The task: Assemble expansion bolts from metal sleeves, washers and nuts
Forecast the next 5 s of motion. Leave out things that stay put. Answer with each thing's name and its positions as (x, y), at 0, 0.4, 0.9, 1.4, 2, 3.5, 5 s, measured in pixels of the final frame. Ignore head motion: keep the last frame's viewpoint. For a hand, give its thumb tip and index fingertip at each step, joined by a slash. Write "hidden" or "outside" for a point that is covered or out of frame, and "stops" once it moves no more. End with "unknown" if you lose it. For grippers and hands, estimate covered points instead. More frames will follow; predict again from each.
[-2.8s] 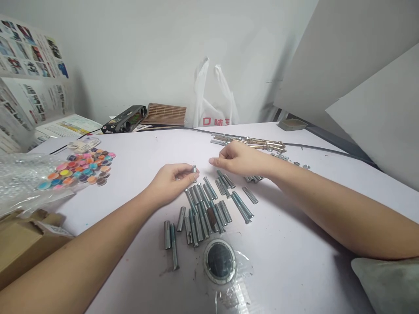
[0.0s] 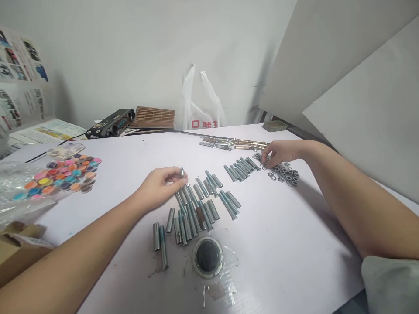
small steel washer: hidden (264, 163) (261, 165) (260, 164) (202, 168) (180, 170) (183, 174)
right hand: (268, 169)/(265, 165) (265, 167)/(266, 165) (263, 168)/(263, 165) (260, 167)/(268, 166) (203, 169)/(208, 171) (186, 173)/(177, 172) (191, 173)/(197, 170)

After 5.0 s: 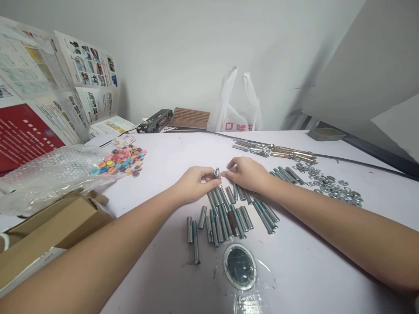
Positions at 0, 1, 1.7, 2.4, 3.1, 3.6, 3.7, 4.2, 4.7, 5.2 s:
right hand: (223, 173)/(229, 171) (217, 162)/(226, 176) (222, 160)/(218, 156) (216, 175)/(214, 166) (219, 174)/(217, 170) (220, 176)/(213, 170) (221, 174)/(216, 169) (221, 178)/(212, 168) (222, 178)/(212, 168) (226, 174)/(217, 170)

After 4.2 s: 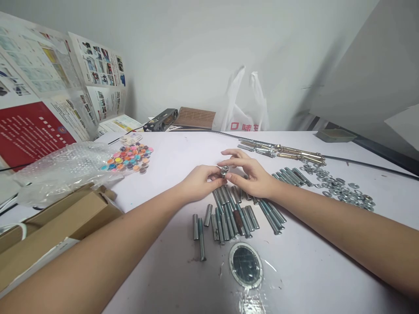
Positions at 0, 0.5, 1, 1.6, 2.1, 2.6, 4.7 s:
silver expansion bolt with sleeve: (223, 174) (222, 174) (223, 173) (223, 173) (223, 174) (223, 173) (289, 158)
left hand: (227, 180)/(221, 185) (226, 179)/(219, 185) (224, 180)/(222, 185) (225, 180)/(226, 184) (226, 180)/(224, 186) (226, 179)/(222, 186) (222, 169)/(221, 175)
right hand: (227, 177)/(218, 167) (228, 176)/(218, 166) (232, 173)/(224, 169) (236, 168)/(231, 169) (234, 170)/(228, 170) (230, 174)/(223, 164) (298, 155)/(304, 156)

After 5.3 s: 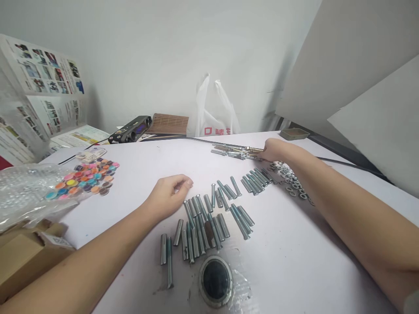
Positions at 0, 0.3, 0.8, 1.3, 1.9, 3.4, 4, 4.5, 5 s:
threaded steel bolt: hidden hidden (229, 180) (195, 178) (191, 181) stops
steel expansion sleeve: hidden hidden hidden hidden (219, 175) (191, 174) (193, 181) (191, 182) (189, 184)
left hand: (192, 183)/(192, 189) (192, 182)/(192, 189) (191, 177)/(190, 189) (198, 185)/(200, 182) (196, 189)/(194, 190) (197, 190)/(193, 190) (198, 192)/(200, 182) (199, 182)/(199, 176) (201, 186)/(201, 185)
right hand: (260, 159)/(266, 160) (247, 169)/(262, 170) (231, 182)/(244, 187) (199, 180)/(212, 190) (219, 171)/(226, 179) (197, 171)/(194, 173) (199, 182)/(195, 184) (197, 192)/(200, 195) (268, 165)/(271, 160)

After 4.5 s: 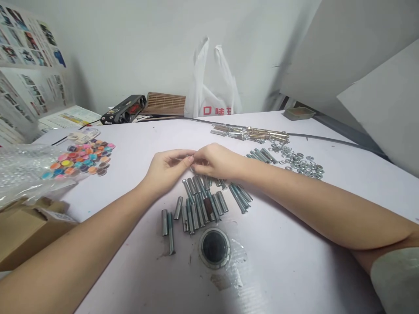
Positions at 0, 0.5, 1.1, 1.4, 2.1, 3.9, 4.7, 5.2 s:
flat steel washer: hidden hidden (273, 148) (255, 150) (189, 157) (192, 161) stops
thin ring washer: hidden hidden hidden hidden hidden (247, 137) (189, 157) (215, 157)
left hand: (197, 159)/(197, 155) (199, 164)/(199, 164) (199, 164)/(198, 164) (199, 164)/(199, 165) (197, 169)/(197, 174) (201, 165)/(201, 162) (199, 166)/(203, 166) (200, 167)/(202, 159)
right hand: (195, 169)/(198, 173) (269, 143)/(272, 138) (274, 151)/(276, 147) unknown

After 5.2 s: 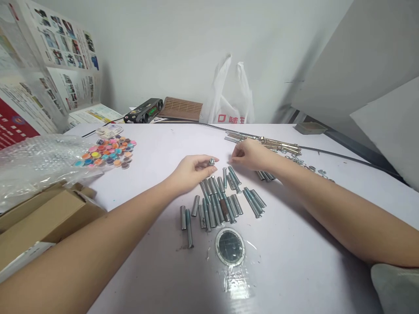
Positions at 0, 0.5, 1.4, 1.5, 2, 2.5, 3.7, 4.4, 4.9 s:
steel hex nut: hidden hidden (312, 185) (309, 185) (294, 169) (213, 158) (213, 165) (217, 166) (218, 166)
right hand: (230, 162)/(234, 164) (285, 150)/(287, 151) (311, 189)/(315, 187) (310, 189)/(311, 187) (292, 176)/(295, 178) (215, 164)/(213, 163) (236, 149)/(239, 170) (220, 171)/(218, 166) (221, 165)/(219, 166)

